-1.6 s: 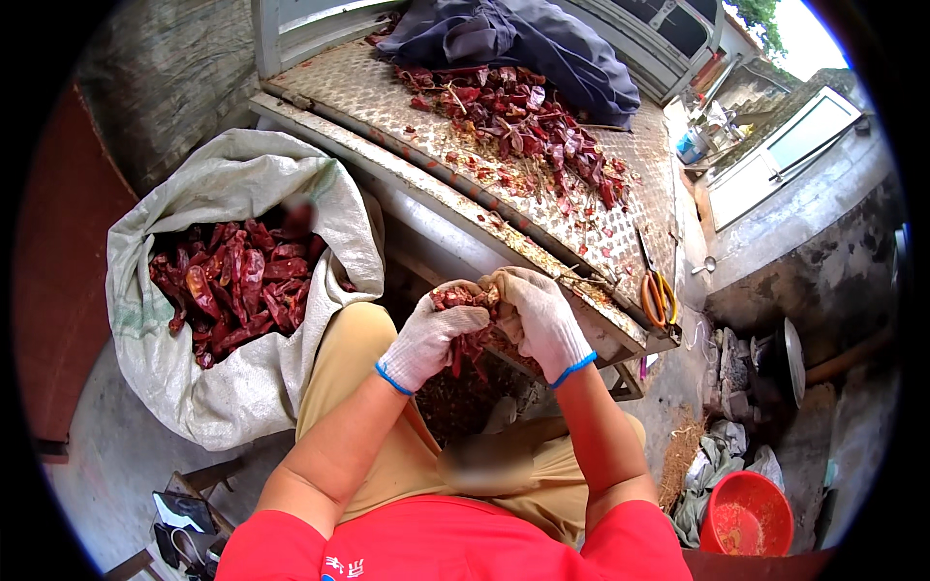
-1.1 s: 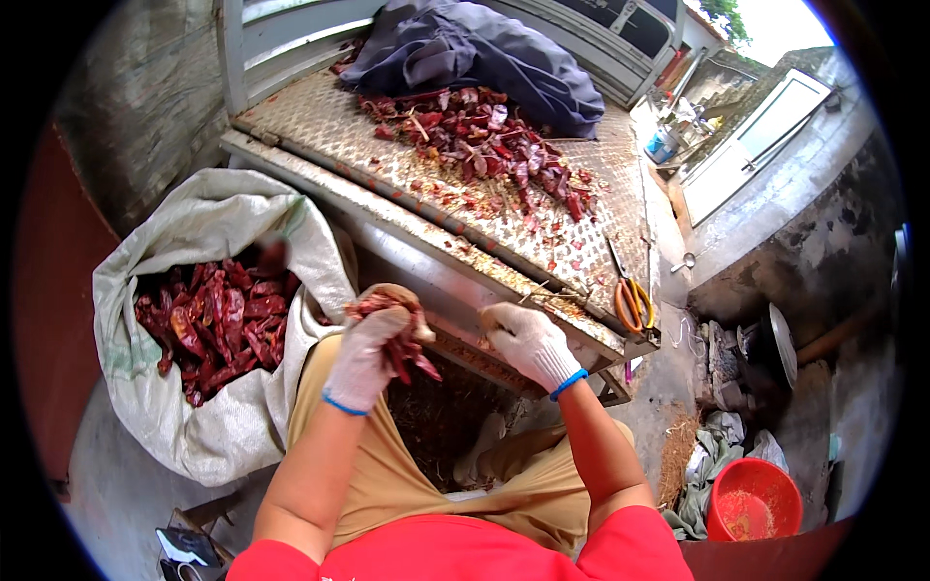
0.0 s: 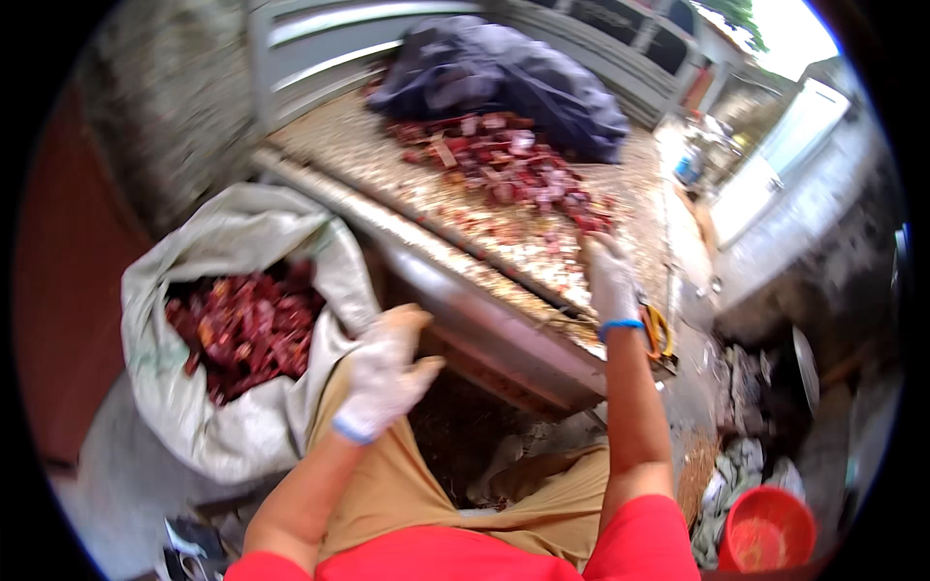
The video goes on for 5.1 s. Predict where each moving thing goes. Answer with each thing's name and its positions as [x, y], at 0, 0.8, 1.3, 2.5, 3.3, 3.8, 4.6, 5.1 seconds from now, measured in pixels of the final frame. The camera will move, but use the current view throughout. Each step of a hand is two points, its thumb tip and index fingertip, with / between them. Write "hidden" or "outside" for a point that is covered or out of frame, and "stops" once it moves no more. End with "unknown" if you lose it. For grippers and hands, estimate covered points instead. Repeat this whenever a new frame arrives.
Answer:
dried red chili: hidden [603, 234] [564, 286] [493, 358] [506, 354] [482, 335] [487, 351] [487, 348]
dried red chili: hidden hidden hidden hidden hidden [560, 248] [519, 337] [506, 341]
left hand: [431, 365]/[420, 322] [512, 390]/[515, 373] [499, 351]/[506, 336] [500, 375]/[505, 376] [501, 371]/[509, 372] [491, 352]/[499, 338] [495, 364]/[505, 331] [501, 371]/[513, 336]
right hand: [585, 238]/[577, 236] [602, 242]/[614, 244] [574, 307]/[570, 307] [503, 354]/[497, 348] [524, 321]/[512, 328] [562, 262]/[575, 264] [536, 366]/[532, 352] [515, 350]/[507, 318]

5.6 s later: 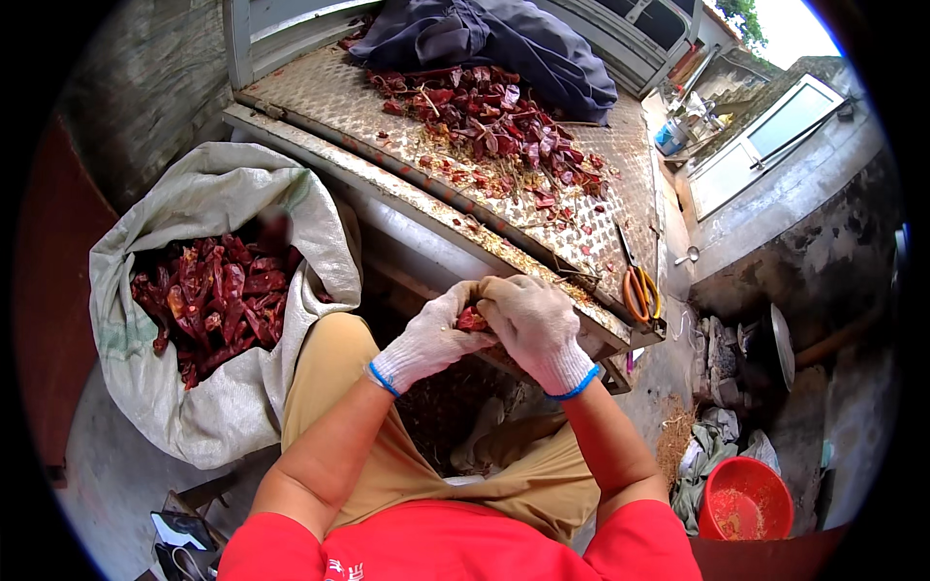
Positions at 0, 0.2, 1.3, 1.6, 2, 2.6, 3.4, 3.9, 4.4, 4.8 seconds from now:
dried red chili: [469, 320] [470, 318] [447, 303] [442, 293] [438, 287] [432, 290] [443, 295] [442, 292] stops
dried red chili piece: hidden hidden [545, 204] [506, 202] [442, 202] [323, 211] hidden hidden hidden hidden
left hand: [494, 341]/[492, 293] [489, 335]/[487, 304] [476, 312]/[470, 304] [471, 302]/[465, 303] [466, 295]/[465, 297] [462, 296]/[462, 300] [474, 307]/[470, 308] [467, 304]/[466, 307] [462, 299]/[462, 308] [459, 297]/[461, 306]
right hand: [484, 308]/[483, 292] [486, 300]/[483, 296] [556, 215]/[559, 196] [545, 196]/[545, 190] [545, 203]/[547, 190] [363, 209]/[355, 190] [594, 198]/[587, 178] [588, 212]/[591, 203] [586, 225]/[584, 217] [581, 225]/[579, 219]

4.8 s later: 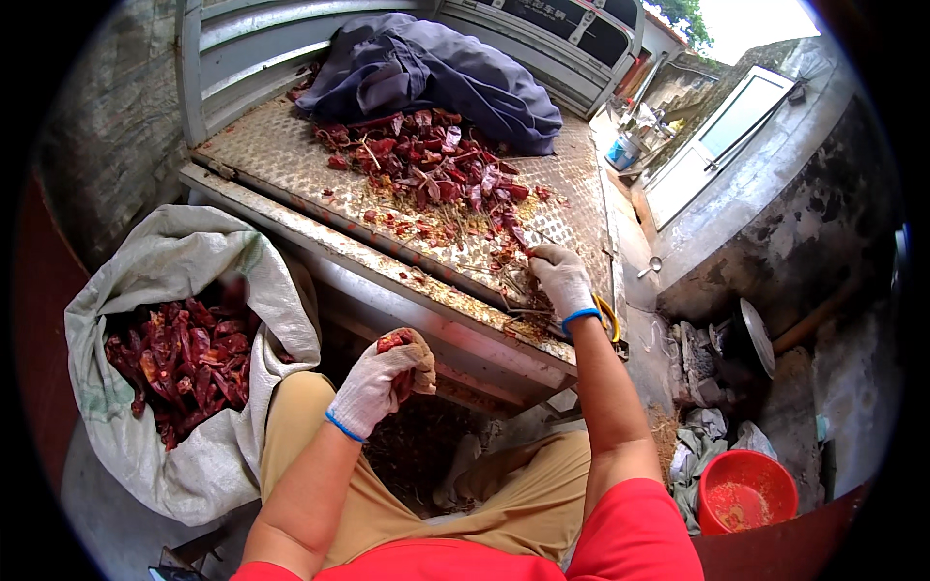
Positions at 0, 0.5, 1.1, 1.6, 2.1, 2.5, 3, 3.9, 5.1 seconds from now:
orange-handled scissors: [606, 314] [606, 314] [606, 314] [606, 314] [606, 314] [606, 314] [606, 314] [589, 304] [493, 413]
dried red chili: [391, 343] [384, 339] [394, 348] [391, 346] [404, 354] [418, 367] [418, 372] [417, 363] [399, 355]
dried red chili piece: [530, 261] [449, 322] [420, 367] [411, 378] hidden hidden hidden hidden hidden
dried red chili piece: hidden [538, 260] [515, 280] [496, 297] [448, 339] [439, 356] [442, 363] hidden hidden
left hand: [413, 347]/[416, 355] [401, 340]/[411, 336] [412, 348]/[414, 340] [408, 343]/[416, 337] [428, 355]/[435, 355] [445, 373]/[444, 370] [444, 378]/[446, 365] [443, 369]/[441, 362] [429, 360]/[426, 356]
right hand: [531, 258]/[528, 252] [462, 319]/[457, 310] [536, 260]/[552, 258] [508, 302]/[508, 300] [457, 358]/[459, 347] [449, 355]/[440, 350] [444, 333]/[431, 341] [591, 330]/[600, 313] [489, 431]/[514, 387]

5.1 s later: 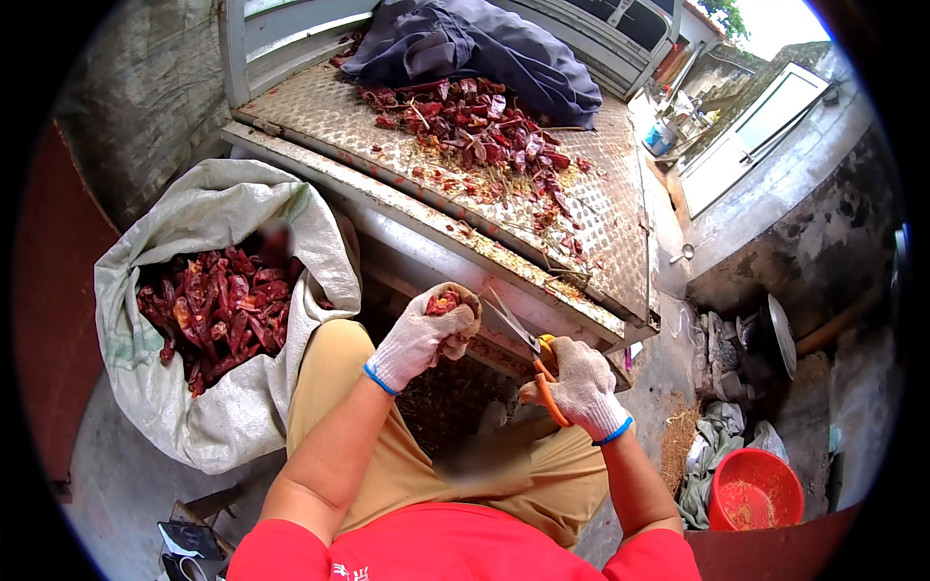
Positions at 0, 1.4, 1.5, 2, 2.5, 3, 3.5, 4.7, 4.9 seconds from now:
orange-handled scissors: [538, 353] [562, 190] [544, 193] [590, 243] [489, 289] [585, 249] [561, 295] [591, 251] [530, 300]
dried red chili: [442, 304] [433, 300] [431, 301] [436, 295] [433, 299] [417, 290] [350, 283] hidden hidden
slim dried red chili: hidden hidden hidden hidden [559, 200] [559, 200] [559, 200] [556, 241] [481, 293]
left hand: [471, 309]/[468, 307] [463, 310]/[459, 308] [461, 310]/[456, 311] [462, 300]/[461, 303] [452, 301]/[461, 306] [434, 289]/[448, 300] [363, 276]/[375, 284] [346, 288]/[325, 254] [453, 289]/[446, 269]
right hand: [522, 389]/[549, 347] [545, 216]/[570, 214] [547, 209]/[562, 210] [547, 254]/[546, 239] [483, 311]/[497, 286] [582, 255]/[602, 261] [556, 303]/[573, 305] [552, 263]/[555, 256] [491, 318]/[496, 306]

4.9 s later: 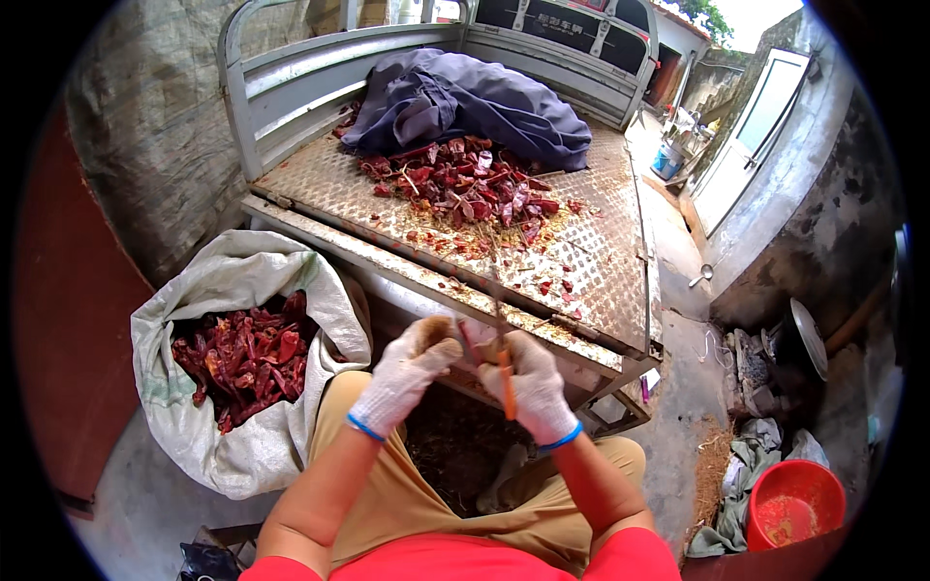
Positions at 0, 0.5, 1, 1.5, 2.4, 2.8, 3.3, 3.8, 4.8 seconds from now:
orange-handled scissors: [503, 346] [599, 296] stops
slim dried red chili: [468, 343] [467, 335] [464, 346] [463, 343] [429, 327] [425, 351] [435, 361] [437, 361] hidden
long dried red chili: hidden hidden hidden hidden hidden [528, 234] [538, 251] [464, 333] [459, 350]
dried chili on a long stalk: hidden hidden hidden hidden hidden hidden [522, 269] [522, 269] [500, 304]
left hand: [446, 341]/[443, 323] [478, 345]/[481, 334] [483, 358]/[482, 332] [472, 361]/[471, 354] [451, 332]/[453, 339] [440, 322]/[449, 331] [439, 326]/[449, 328] [446, 324]/[451, 318] [471, 362]/[475, 344]
right hand: [484, 364]/[489, 353] [599, 302]/[616, 308] [474, 348]/[481, 339] [475, 338]/[471, 339] [504, 232]/[530, 239] [547, 254]/[544, 262] [564, 281]/[550, 288] [483, 368]/[479, 366] [469, 338]/[466, 332]

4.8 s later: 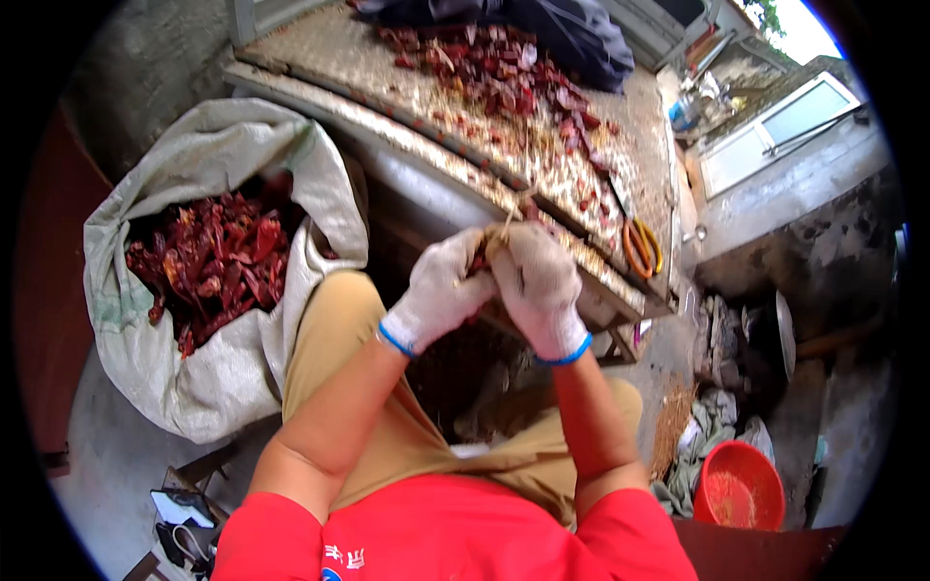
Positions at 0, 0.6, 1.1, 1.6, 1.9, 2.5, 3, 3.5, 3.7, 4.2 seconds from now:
long dried red chili: [481, 259] [512, 321] [506, 359] [452, 374] [439, 370] [456, 376] [460, 392] [490, 386] [500, 403] [520, 435]
dried chili on a long stalk: [527, 211] [542, 221] [530, 281] [517, 341] [494, 376] [479, 334] [491, 346] [509, 375] [511, 393] [530, 407]
left hand: [493, 274]/[497, 253] [507, 338]/[504, 323] [501, 373]/[499, 364] [463, 331]/[465, 327] [464, 329]/[458, 325] [471, 341]/[470, 326] [496, 355]/[498, 341] [499, 397]/[493, 387] [503, 410]/[494, 401] [503, 443]/[493, 431]
right hand: [499, 246]/[494, 237] [523, 299]/[512, 305] [511, 334]/[504, 351] [552, 351]/[545, 368] [591, 349]/[588, 379] [519, 348]/[513, 362] [500, 346]/[494, 334] [506, 370]/[498, 365] [506, 377]/[496, 382] [520, 396]/[503, 405]

